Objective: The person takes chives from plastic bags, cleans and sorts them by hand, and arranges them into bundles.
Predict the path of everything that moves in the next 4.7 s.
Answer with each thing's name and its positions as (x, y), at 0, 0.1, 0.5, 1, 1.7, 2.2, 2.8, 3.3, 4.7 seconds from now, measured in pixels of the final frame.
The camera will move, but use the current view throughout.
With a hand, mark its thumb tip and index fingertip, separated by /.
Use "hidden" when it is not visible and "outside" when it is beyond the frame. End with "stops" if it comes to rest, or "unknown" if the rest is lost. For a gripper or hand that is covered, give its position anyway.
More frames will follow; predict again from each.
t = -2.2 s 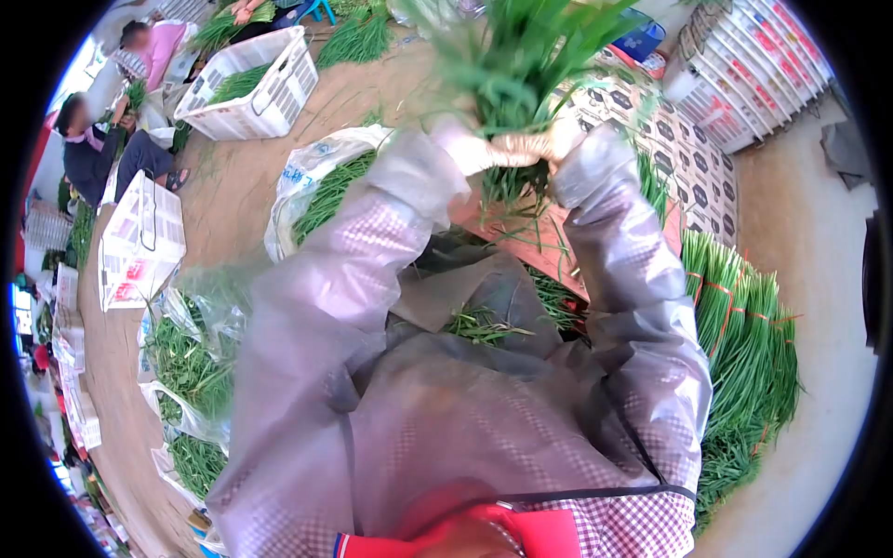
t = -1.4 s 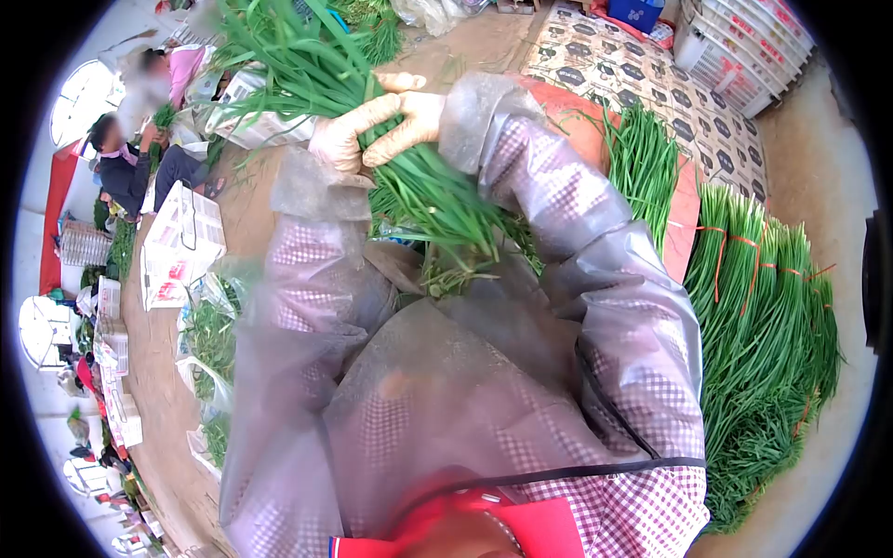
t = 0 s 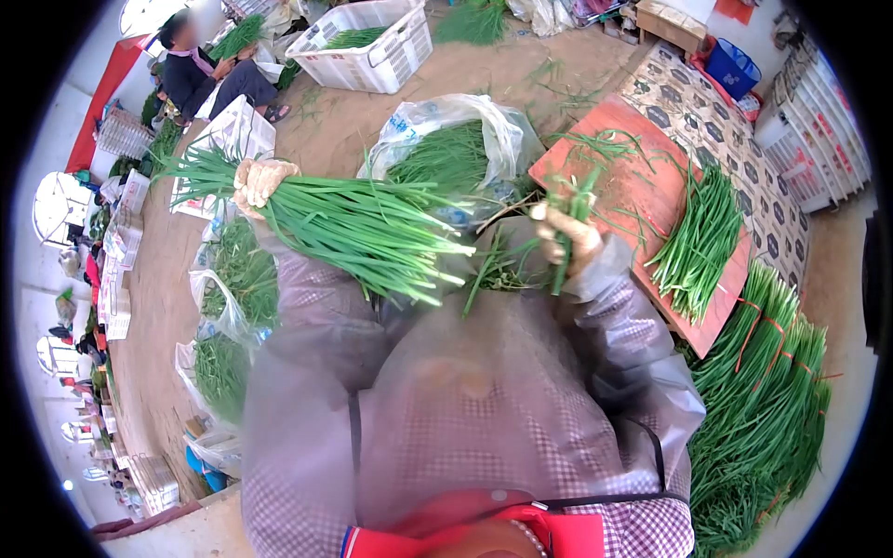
large bunch of green chives: (328, 216) (331, 221) (336, 230) (327, 229) (334, 227) (354, 217) (360, 193) (356, 193) (364, 192)
small handful of chive leaves: (575, 220) (523, 209) (441, 220) hidden hidden hidden hidden hidden hidden
left hand: (243, 194)/(241, 186) (245, 194)/(243, 187) (255, 198)/(254, 191) (247, 206)/(246, 199) (262, 197)/(261, 191) (289, 179)/(289, 172) (294, 169)/(293, 170) (290, 179)/(292, 177) (292, 181)/(296, 173)
right hand: (549, 215)/(537, 210) (502, 231)/(494, 192) (448, 236)/(442, 223) (453, 252)/(448, 197) (440, 248)/(440, 237) (500, 230)/(498, 239) (465, 245)/(469, 223) (545, 245)/(554, 227) (522, 228)/(530, 160)

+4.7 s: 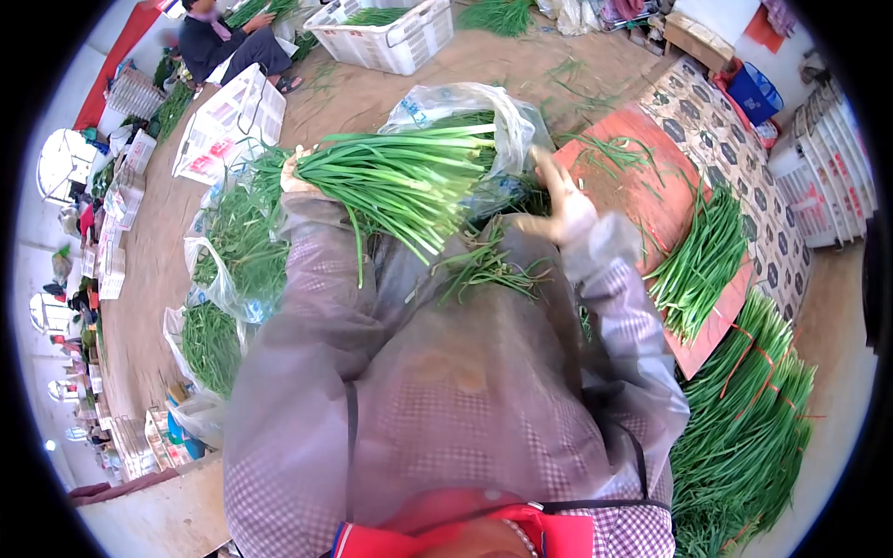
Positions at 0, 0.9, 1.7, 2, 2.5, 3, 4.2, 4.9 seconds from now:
large bunch of green chives: (366, 173) (375, 169) (381, 175) (380, 177) (361, 172) (380, 168) (372, 157) (402, 151)
left hand: (293, 156)/(298, 147) (303, 152)/(310, 145) (316, 157)/(320, 154) (317, 157)/(322, 158) (297, 164)/(301, 160) (311, 150)/(315, 146) (300, 142)/(307, 135) (327, 125)/(336, 116)
right hand: (522, 228)/(538, 159) (458, 191)/(458, 190) (522, 209)/(517, 180) (491, 193)/(486, 186) (584, 257)/(590, 251) (496, 176)/(491, 183) (483, 188)/(474, 190) (475, 195)/(460, 198)

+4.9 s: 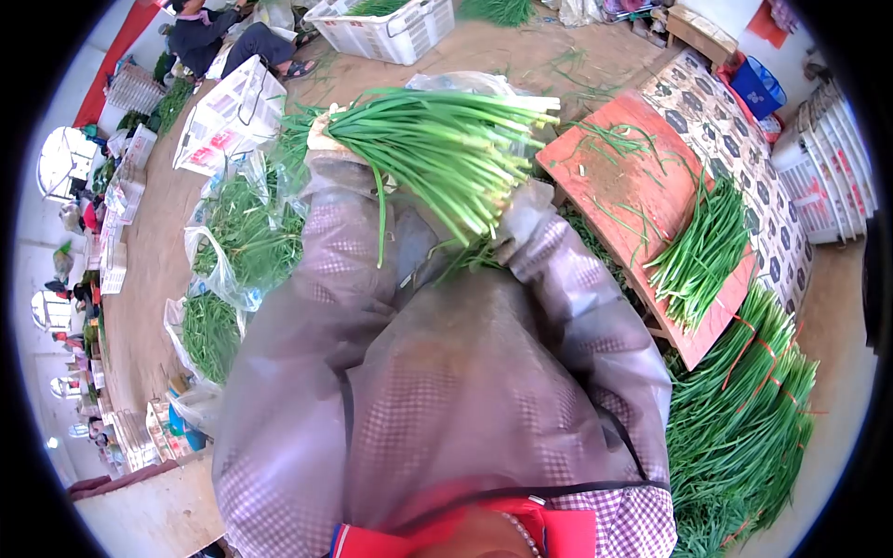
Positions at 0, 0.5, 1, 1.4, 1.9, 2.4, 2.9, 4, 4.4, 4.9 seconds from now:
large bunch of green chives: (402, 137) (387, 123) (400, 124) (382, 140) (389, 150) (385, 166) (386, 177) (382, 181) (389, 177) (392, 180)
left hand: (326, 111)/(335, 103) (314, 118)/(318, 112) (334, 102)/(333, 105) (323, 120)/(324, 118) (332, 123)/(335, 129) (344, 134)/(345, 145) (335, 142)/(334, 155) (332, 153)/(332, 167) (337, 151)/(337, 163) (340, 153)/(341, 166)
right hand: (474, 178)/(460, 182) (574, 253)/(592, 230) (429, 158)/(420, 164) (577, 261)/(574, 289) (455, 210)/(451, 186) (434, 215)/(439, 191) (487, 177)/(485, 188) (492, 267)/(495, 272) (453, 231)/(462, 213) (491, 186)/(488, 180)

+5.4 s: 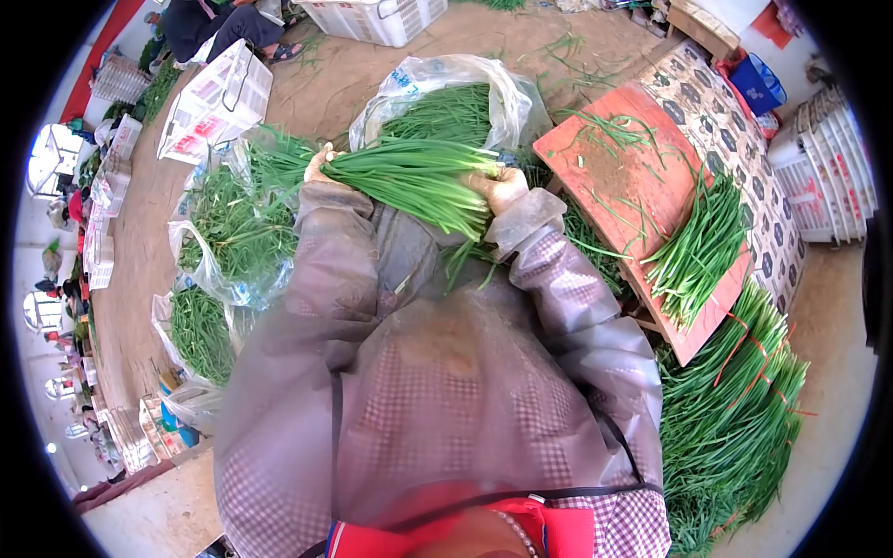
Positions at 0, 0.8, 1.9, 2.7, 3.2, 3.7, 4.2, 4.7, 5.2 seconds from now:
large bunch of green chives: (380, 170) (354, 161) (310, 133) (470, 186) (561, 181) (564, 183) (601, 184) (593, 186) (601, 187)
left hand: (328, 144)/(325, 159) (275, 137)/(275, 151) (243, 66)/(250, 66) (480, 79)/(499, 89) (361, 157)/(382, 159) (471, 234)/(482, 213) (414, 246)/(432, 206) (479, 242)/(500, 211) (405, 233)/(403, 236)
right hand: (464, 176)/(461, 170) (530, 168)/(528, 189) (475, 225)/(486, 98) (471, 197)/(446, 173) (596, 155)/(536, 101) (597, 162)/(534, 102) (646, 162)/(595, 103) (625, 168)/(580, 115) (633, 174)/(591, 110)

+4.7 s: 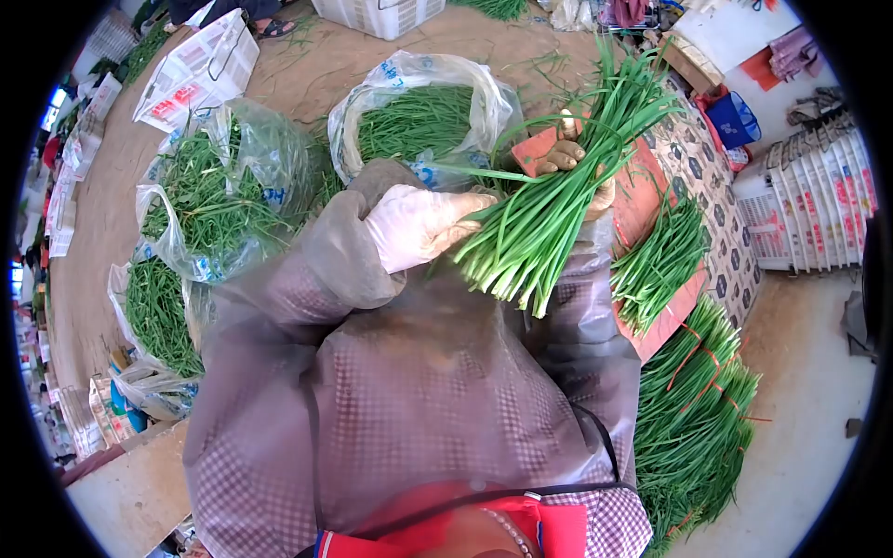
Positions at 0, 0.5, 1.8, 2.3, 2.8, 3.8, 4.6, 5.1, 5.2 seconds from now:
large bunch of green chives: (575, 188) (581, 191) (584, 187) (557, 189) (577, 193) (551, 177) (552, 150) (560, 154) (561, 153)
left hand: (466, 228)/(490, 200) (393, 212)/(388, 217) (403, 151)/(402, 174) (372, 118)/(370, 141) (279, 183)/(283, 189) (292, 175)/(287, 180) (474, 255)/(496, 235) (472, 255)/(487, 242) (473, 257)/(484, 247)
right hand: (607, 176)/(571, 124) (613, 182)/(581, 122) (622, 172)/(587, 119) (590, 170)/(550, 120) (614, 174)/(582, 127) (573, 157)/(538, 118) (577, 140)/(566, 106) (581, 144)/(575, 110) (580, 147)/(571, 113)

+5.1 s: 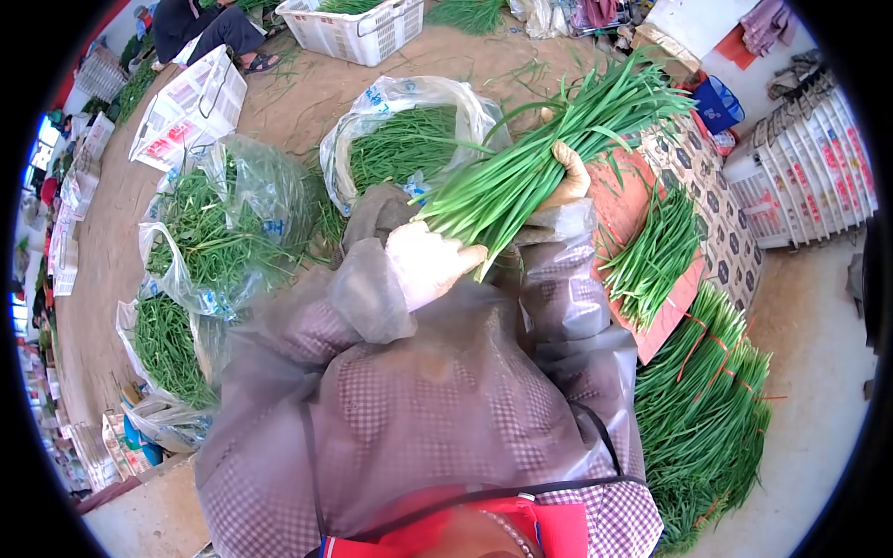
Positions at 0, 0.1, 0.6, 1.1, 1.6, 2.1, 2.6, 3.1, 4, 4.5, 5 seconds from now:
large bunch of green chives: (537, 160) (539, 160) (585, 171) (519, 174) (544, 175) (472, 146) (409, 158) (408, 142) (443, 154) (465, 153) (495, 176)
left hand: (463, 266)/(477, 253) (464, 269)/(474, 258) (283, 276)/(285, 274) (443, 168)/(468, 171) (279, 187)/(282, 185) (441, 241)/(466, 206) (433, 251)/(444, 232) (436, 224)/(451, 204) (452, 255)/(456, 237) (460, 257)/(462, 242) (458, 268)/(466, 250)
right hand: (556, 149)/(547, 116) (555, 151)/(544, 120) (621, 159)/(606, 128) (541, 157)/(510, 123) (572, 153)/(540, 120) (471, 131)/(463, 123) (397, 127)/(400, 111) (509, 159)/(502, 165) (473, 146)/(479, 84) (455, 99)/(487, 25) (554, 104)/(563, 94)

